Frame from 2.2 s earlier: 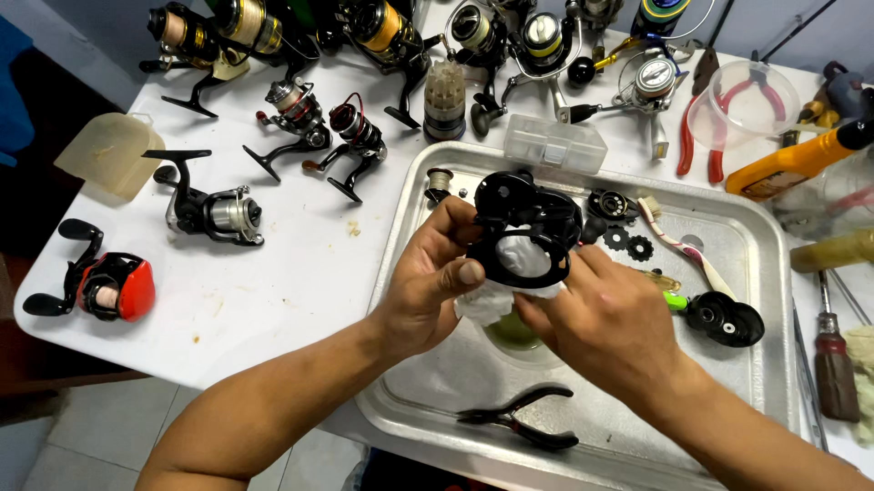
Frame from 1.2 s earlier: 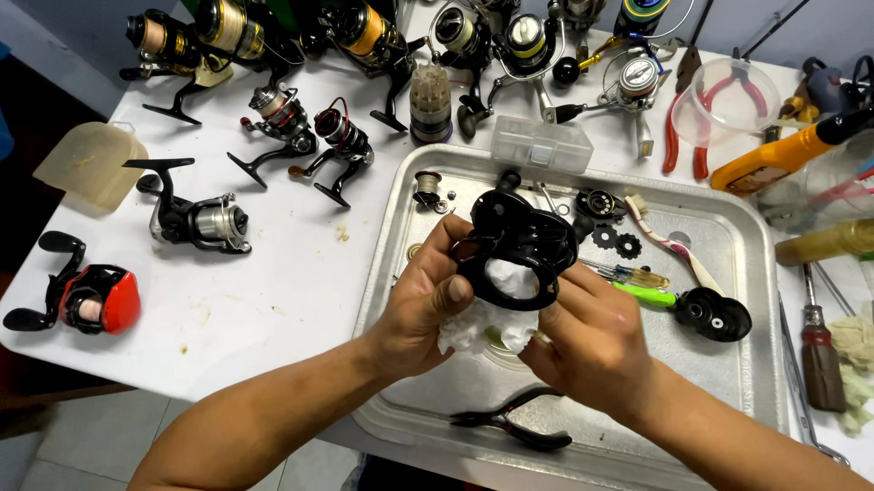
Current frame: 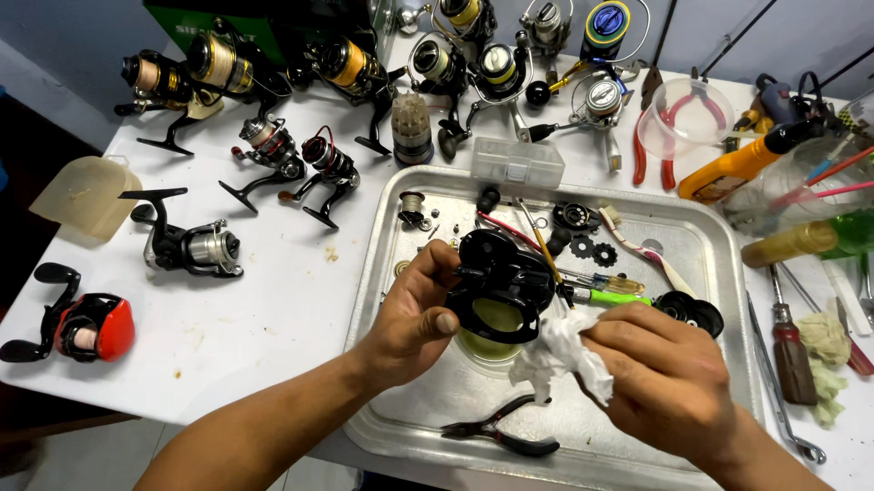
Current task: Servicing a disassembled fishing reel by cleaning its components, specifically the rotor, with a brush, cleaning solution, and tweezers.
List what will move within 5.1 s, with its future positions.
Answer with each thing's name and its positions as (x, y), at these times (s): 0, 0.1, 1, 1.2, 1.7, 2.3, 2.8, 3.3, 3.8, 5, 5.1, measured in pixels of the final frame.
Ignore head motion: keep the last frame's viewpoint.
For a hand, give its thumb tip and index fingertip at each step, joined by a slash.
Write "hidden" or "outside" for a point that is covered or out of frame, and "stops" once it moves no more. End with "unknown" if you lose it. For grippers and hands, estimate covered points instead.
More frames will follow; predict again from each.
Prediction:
black fishing reel frame: (501, 284) (501, 283) (498, 285) (496, 285) (506, 293) (509, 273) (516, 286) (521, 292) stops
crumpled white tissue: (561, 352) (590, 348) (634, 346) (637, 346) (641, 354) (633, 323) (521, 323) (528, 330) (528, 334) stops
left hand: (450, 320)/(458, 271) (447, 319)/(456, 270) (446, 315)/(457, 266) (444, 317)/(455, 268) (456, 326)/(464, 272) (465, 309)/(464, 265) (480, 327)/(469, 281) (485, 333)/(475, 283) stops
right hand: (592, 360)/(582, 349) (597, 358)/(617, 351) (646, 354)/(664, 361) (648, 354)/(668, 360) (651, 363)/(662, 358) (642, 333)/(659, 347) (513, 336)/(537, 340) (525, 342)/(564, 355) (527, 346)/(568, 361) (528, 353)/(540, 344) (525, 357)/(530, 339)

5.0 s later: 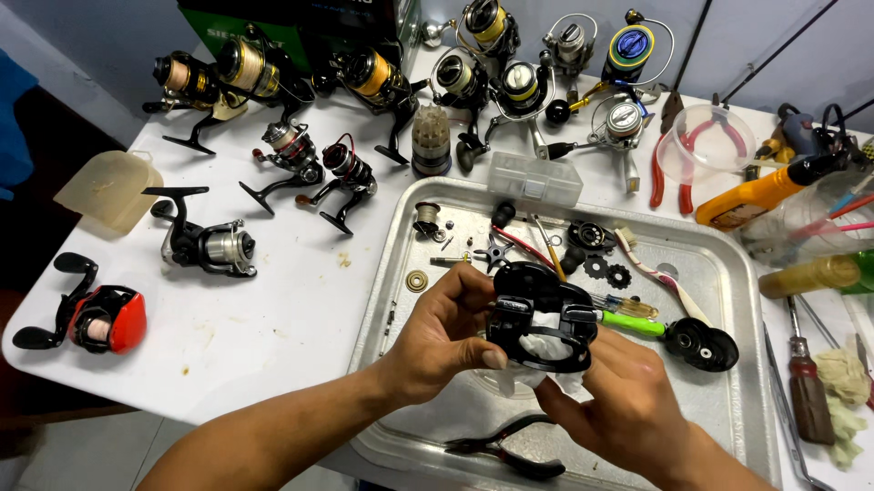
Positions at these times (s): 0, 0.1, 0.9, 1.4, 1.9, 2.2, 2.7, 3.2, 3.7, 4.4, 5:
black fishing reel frame: (541, 315) (540, 315) (536, 305) (539, 310) (536, 308) (519, 309) (525, 327) (518, 306) (533, 340) (536, 349) (528, 354)
crumpled white tissue: (542, 363) (540, 361) (545, 344) (550, 350) (544, 376) (651, 297) (583, 323) (658, 280) (551, 280) (535, 287) (521, 296)
left hand: (502, 356)/(485, 305) (499, 354)/(487, 302) (505, 351)/(484, 301) (514, 359)/(488, 313) (507, 349)/(483, 308) (496, 345)/(487, 283) (515, 366)/(511, 299) (491, 340)/(484, 280) (524, 370)/(517, 309) (530, 370)/(519, 320) (533, 373)/(532, 303)
right hand: (540, 374)/(553, 366) (537, 378)/(543, 360) (546, 346)/(589, 354) (531, 391)/(521, 359) (569, 372)/(589, 380) (668, 302)/(652, 269) (593, 325)/(603, 310) (646, 292)/(652, 272) (534, 292)/(574, 295) (527, 307)/(555, 302) (531, 320)/(534, 305)

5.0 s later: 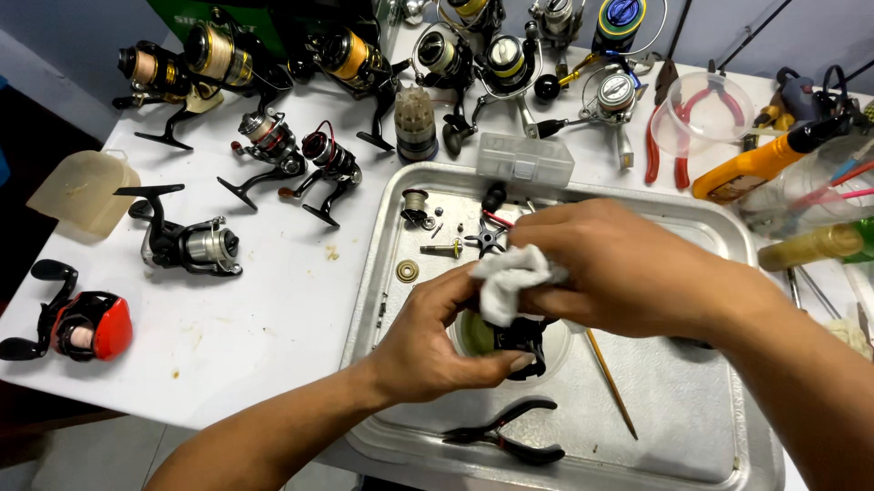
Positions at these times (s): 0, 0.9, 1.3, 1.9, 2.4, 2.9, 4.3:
black fishing reel frame: (520, 341) (496, 308) (508, 319) (508, 329) (514, 347) (501, 346) (504, 342)
crumpled white tissue: (512, 281) (519, 354) (604, 327) (619, 342) (606, 353) (591, 350) (572, 362)
left hand: (526, 360)/(523, 288) (512, 351)/(510, 278) (528, 374)/(511, 279) (524, 395)/(491, 305) (528, 392)/(500, 331) (535, 388)/(520, 319) (525, 351)/(523, 298)
right hand: (524, 305)/(526, 289) (532, 350)/(510, 336) (599, 343)/(596, 313) (622, 330)/(619, 302) (593, 353)/(574, 320) (610, 379)/(584, 316) (575, 370)/(553, 345)

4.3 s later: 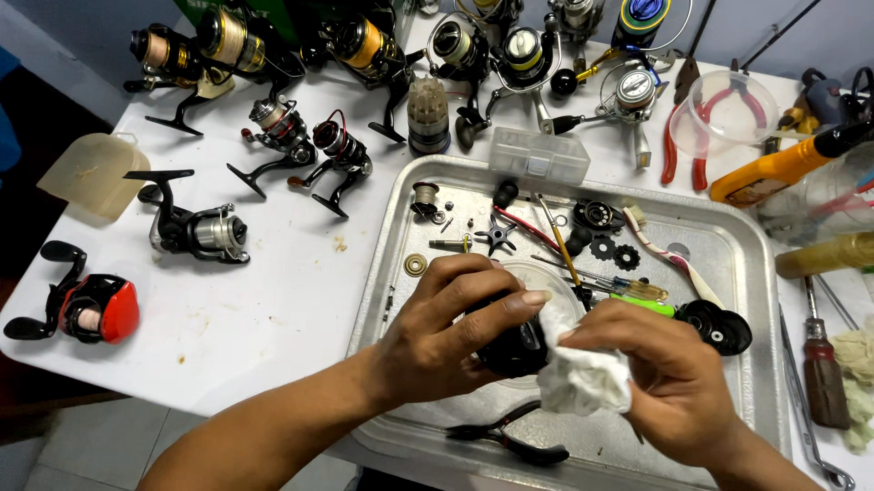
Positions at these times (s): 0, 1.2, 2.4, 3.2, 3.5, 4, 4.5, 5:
black fishing reel frame: (513, 344) (514, 348) (518, 362) (517, 363) (518, 365) (529, 365) (522, 343) (520, 361)
crumpled white tissue: (582, 366) (570, 369) (570, 380) (584, 371) (569, 387) (599, 382) (629, 345) (568, 389)
left hand: (534, 353)/(535, 299) (539, 364)/(545, 308) (545, 392)/(550, 307) (538, 389)/(558, 322) (548, 414)/(554, 317) (554, 399)/(565, 322) (533, 364)/(539, 331) (533, 381)/(553, 331)
right hand: (585, 375)/(562, 348) (579, 364)/(561, 340) (588, 378)/(559, 352) (581, 369)/(567, 355) (581, 390)/(563, 375) (627, 377)/(593, 365) (635, 337)/(615, 307) (585, 391)/(564, 367)

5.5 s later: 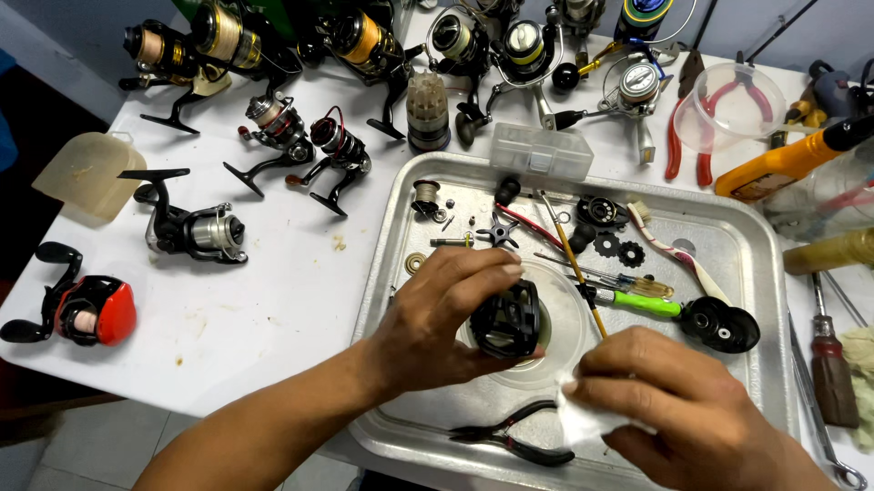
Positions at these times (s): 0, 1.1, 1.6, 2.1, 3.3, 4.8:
black fishing reel frame: (507, 321) (511, 318) (531, 332) (525, 344) (514, 344) (512, 330)
crumpled white tissue: (587, 413) (546, 397) (594, 391) (570, 359) (567, 359) (643, 315)
left hand: (540, 352)/(511, 277) (521, 357)/(515, 262) (542, 387)/(551, 279) (550, 391)/(561, 300) (526, 357)/(535, 312) (529, 370)/(527, 297)
right hand: (590, 411)/(568, 383) (556, 398)/(523, 342) (595, 386)/(580, 351) (589, 374)/(564, 336) (597, 387)/(553, 350) (684, 329)/(655, 295)

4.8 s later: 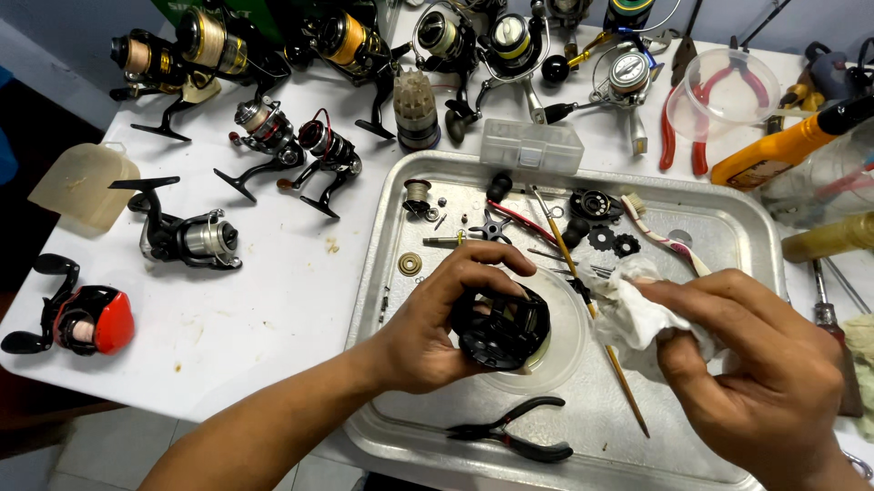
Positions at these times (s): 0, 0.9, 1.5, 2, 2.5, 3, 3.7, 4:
black fishing reel frame: (501, 327) (509, 334) (517, 327) (524, 334) (526, 338) (524, 343) (516, 344) (513, 342)
crumpled white tissue: (635, 308) (582, 389) (565, 365) (571, 381) (574, 383) (571, 402) (561, 377) (561, 364)
left hand: (520, 367)/(515, 293) (528, 359)/(530, 303) (532, 358)/(527, 295) (530, 334)/(539, 292) (535, 378)/(533, 298) (533, 373)/(532, 307) (523, 399)/(535, 310) (523, 396)/(533, 307)
right hand: (678, 321)/(646, 287) (619, 381)/(587, 371) (579, 342)/(550, 327) (585, 376)/(547, 359) (585, 363)/(551, 344) (587, 383)/(552, 371) (583, 360)/(560, 348) (588, 367)/(557, 349)

